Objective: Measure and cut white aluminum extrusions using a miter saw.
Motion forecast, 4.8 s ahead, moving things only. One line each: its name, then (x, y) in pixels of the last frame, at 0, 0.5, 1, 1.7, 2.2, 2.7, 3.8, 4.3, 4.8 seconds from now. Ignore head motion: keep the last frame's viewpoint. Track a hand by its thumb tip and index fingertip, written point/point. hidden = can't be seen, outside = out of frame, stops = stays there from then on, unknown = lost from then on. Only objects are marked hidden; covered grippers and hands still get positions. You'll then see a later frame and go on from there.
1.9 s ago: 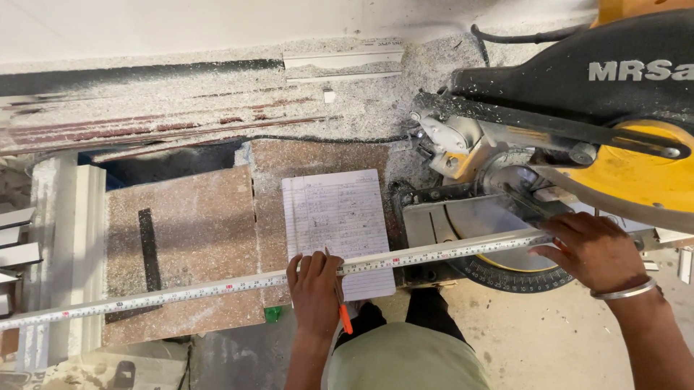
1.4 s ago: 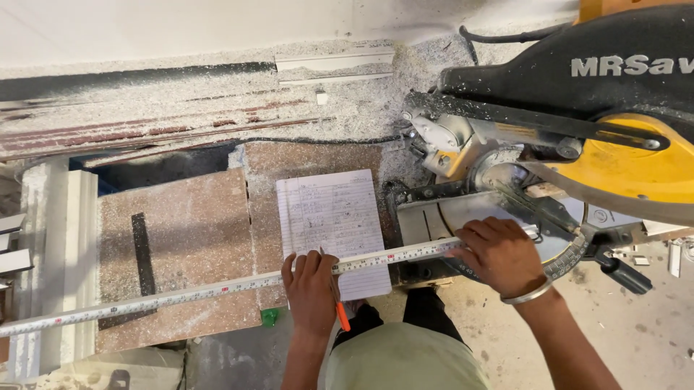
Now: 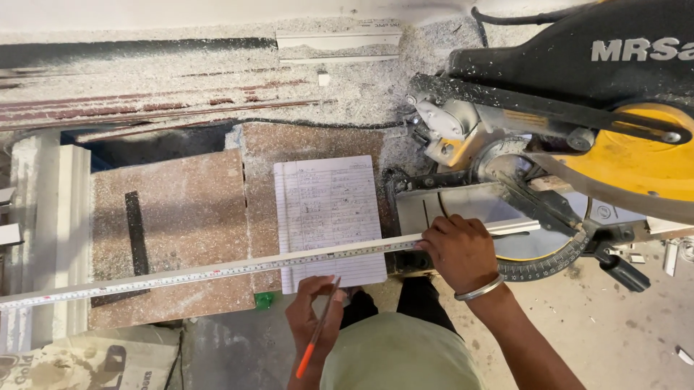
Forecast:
pen with orange cap: (319, 328) (305, 304) (304, 301) (306, 299) stops
left hand: (335, 289)/(331, 278) (331, 271)/(329, 268) stops

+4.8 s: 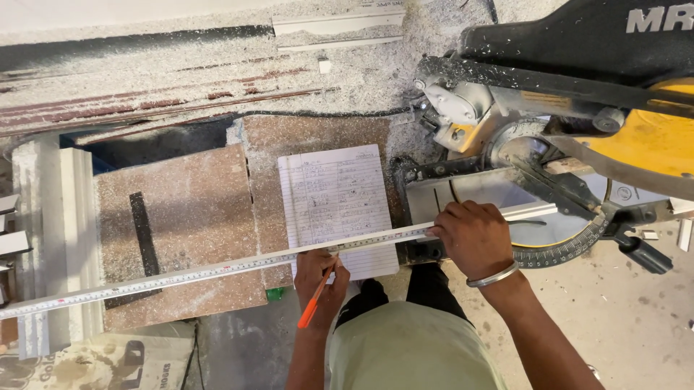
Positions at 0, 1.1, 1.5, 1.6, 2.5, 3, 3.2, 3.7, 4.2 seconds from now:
long white extrusion strip: (249, 259) (249, 257) (249, 258) (245, 262) (236, 260) (238, 268) (241, 265) (267, 268) (278, 269)
orange tape measure: (427, 232) (428, 231) (428, 231) (426, 233) (388, 303) (359, 257) (359, 236) stops
pen with orange cap: (319, 292) (319, 290) (310, 293) (280, 321) (326, 348) (285, 300) (295, 288) (297, 284) (325, 247)
left hand: (339, 260)/(334, 259) (339, 260)/(333, 258) (334, 260)/(329, 261) (305, 273)/(307, 270) (343, 321)/(343, 315) (299, 258)/(287, 244) (312, 254)/(300, 240) (334, 251)/(345, 244) (359, 251)/(356, 251)
right hand: (432, 229)/(443, 229) (432, 229)/(443, 229) (433, 229)/(443, 228) (432, 230)/(443, 229) (380, 305)/(385, 244) (365, 269)/(371, 248) (378, 274)/(388, 256) (352, 260)/(367, 238) (356, 259)/(370, 238)

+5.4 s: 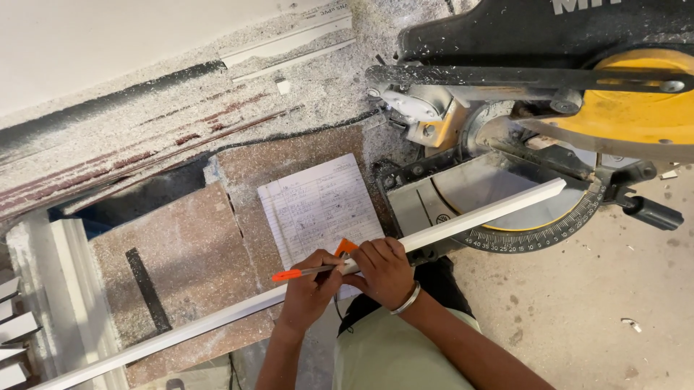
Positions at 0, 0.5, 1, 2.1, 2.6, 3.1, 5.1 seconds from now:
long white extrusion strip: (273, 297) (275, 296) (274, 295) (273, 296) (273, 295) (274, 296) (514, 148)
right hand: (342, 276)/(354, 254) (340, 276)/(354, 255) (341, 276)/(354, 254) (341, 276)/(353, 254) (341, 276)/(353, 252) (340, 276)/(353, 254) (660, 101)/(679, 79)

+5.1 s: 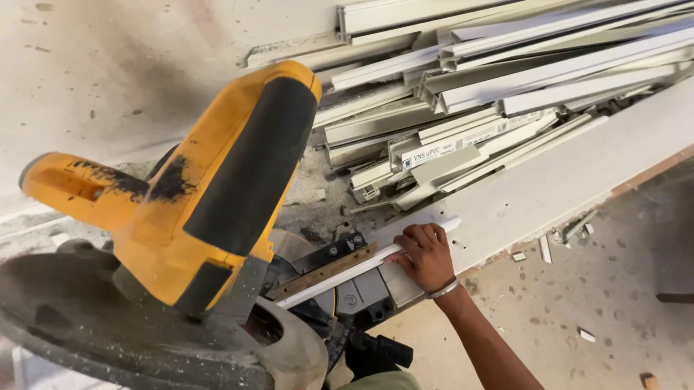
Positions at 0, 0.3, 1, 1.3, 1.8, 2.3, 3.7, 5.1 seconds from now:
long white extrusion strip: (284, 303) (160, 373) (172, 365) (168, 363) (147, 382) (161, 386) outside (186, 360)
pen with orange cap: hidden (359, 364) (355, 294) (352, 283) (359, 281) (366, 280) (378, 305) hidden
yellow and black miter saw: (179, 260) (179, 260) (184, 305) (185, 299) (229, 311) (240, 330) (270, 335) (201, 371)
right hand: (387, 260)/(397, 242) (395, 256)/(405, 238) (102, 258)/(114, 142) (105, 286)/(202, 202) (293, 330)/(308, 273) (296, 370)/(305, 300) (361, 374)/(340, 298) outside/(224, 303)

